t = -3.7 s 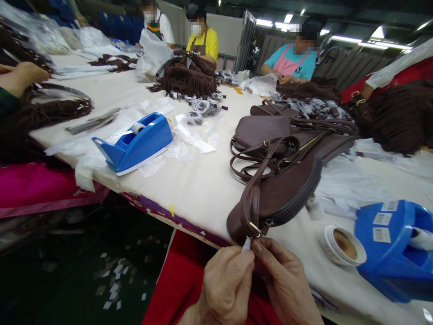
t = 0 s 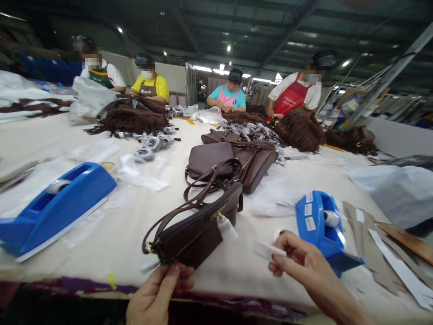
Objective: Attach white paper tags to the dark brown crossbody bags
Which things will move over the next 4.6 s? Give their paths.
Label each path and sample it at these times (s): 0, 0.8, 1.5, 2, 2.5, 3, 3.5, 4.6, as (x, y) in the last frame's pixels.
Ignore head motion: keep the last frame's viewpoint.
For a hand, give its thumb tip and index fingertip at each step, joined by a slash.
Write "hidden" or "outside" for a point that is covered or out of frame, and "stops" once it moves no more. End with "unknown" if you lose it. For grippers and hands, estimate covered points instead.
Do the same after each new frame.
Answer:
white paper tag: (269, 252) (198, 274) (181, 293) (179, 287) (181, 279) (175, 274) (180, 270) (173, 264)
right hand: (270, 251)/(274, 257) (198, 276)/(197, 282) (181, 295)/(188, 304) (177, 282)/(185, 294) (175, 269)/(173, 278) (172, 261)/(175, 277) (178, 255)/(180, 263) (185, 275)/(174, 263)

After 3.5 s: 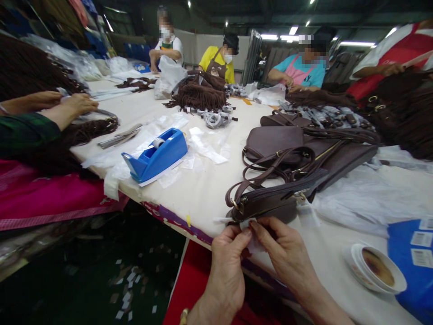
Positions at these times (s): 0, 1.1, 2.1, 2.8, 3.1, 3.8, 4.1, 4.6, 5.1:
white paper tag: (252, 236) (246, 229) (248, 236) (246, 231) (247, 230) (244, 230) (248, 242) (245, 240) (243, 241)
left hand: (252, 230)/(253, 228) (250, 230)/(250, 235) (248, 228)/(250, 231) (246, 227)/(248, 242) (247, 228)/(248, 242) (248, 229)/(251, 237) (248, 228)/(250, 239) (243, 233)/(253, 231) (246, 230)/(251, 234)
right hand: (253, 223)/(250, 230) (258, 242)/(249, 228) (251, 235)/(252, 238) (255, 245)/(246, 236) (256, 249)/(246, 236) (253, 255)/(243, 239) (261, 240)/(254, 234) (247, 225)/(243, 231) (244, 224)/(246, 233)

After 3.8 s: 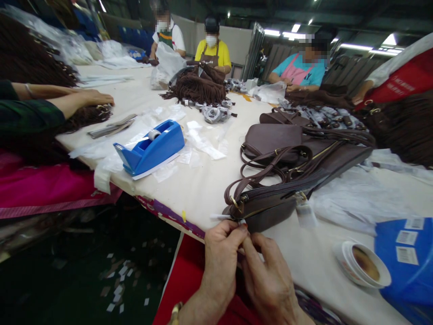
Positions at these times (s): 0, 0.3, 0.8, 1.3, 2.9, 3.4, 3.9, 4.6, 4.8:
white paper tag: (242, 227) (246, 238) (243, 237) (241, 238) hidden hidden (240, 227) stops
right hand: (250, 252)/(241, 236) (259, 237)/(252, 231) (246, 222)/(241, 227) (243, 221)/(244, 230) outside outside (276, 282)/(269, 289) (242, 222)/(250, 237) (241, 221)/(254, 235)

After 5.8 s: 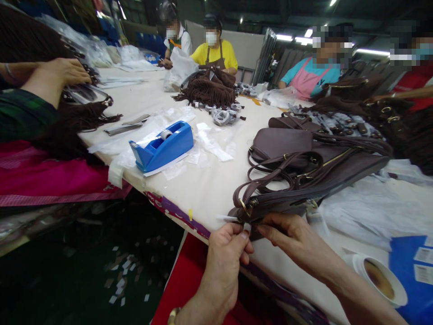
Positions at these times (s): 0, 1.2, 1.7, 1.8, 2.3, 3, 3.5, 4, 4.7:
dark brown crossbody bag: (281, 201) (286, 210) (284, 210) (284, 211) (283, 210) stops
white paper tag: (247, 230) (249, 249) (250, 247) (250, 248) (250, 247) (243, 237) (245, 238) (247, 238) (249, 235)
left hand: (249, 232)/(251, 237) (252, 242)/(253, 243) (250, 239)/(249, 233) (251, 240)/(249, 235) (253, 241)/(247, 232) (245, 235)/(245, 233) (244, 237)/(245, 232) (247, 239)/(244, 232) (248, 237)/(244, 234)

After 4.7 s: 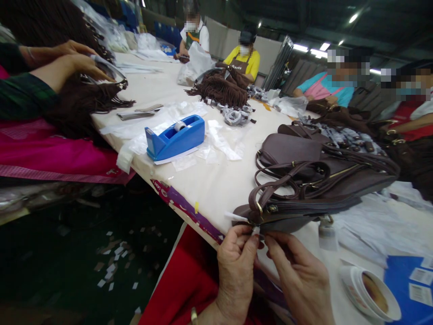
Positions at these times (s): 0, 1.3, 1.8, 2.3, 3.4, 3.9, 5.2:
dark brown crossbody bag: (295, 210) (298, 210) (299, 213) (298, 211) (298, 210) (297, 210) (291, 219)
white paper tag: (256, 233) (256, 245) (260, 248) (259, 248) hidden (255, 237) (253, 245)
left hand: (255, 235)/(251, 231) (261, 239)/(261, 242) (261, 245)/(263, 244) (261, 239)/(258, 232) (254, 244)/(259, 233) (254, 239)/(254, 231) (260, 241)/(253, 240)

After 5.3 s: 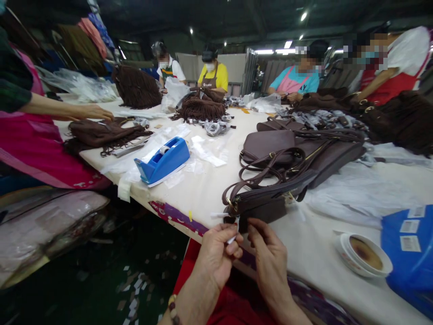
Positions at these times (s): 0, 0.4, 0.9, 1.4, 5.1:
left hand: (240, 228)/(234, 228) (241, 227)/(233, 230) (225, 228)/(221, 220) (223, 198)/(234, 192) unknown
right hand: (247, 225)/(247, 223) (240, 221)/(232, 224) (245, 226)/(238, 226) (258, 227)/(252, 224) (366, 199)/(368, 200)

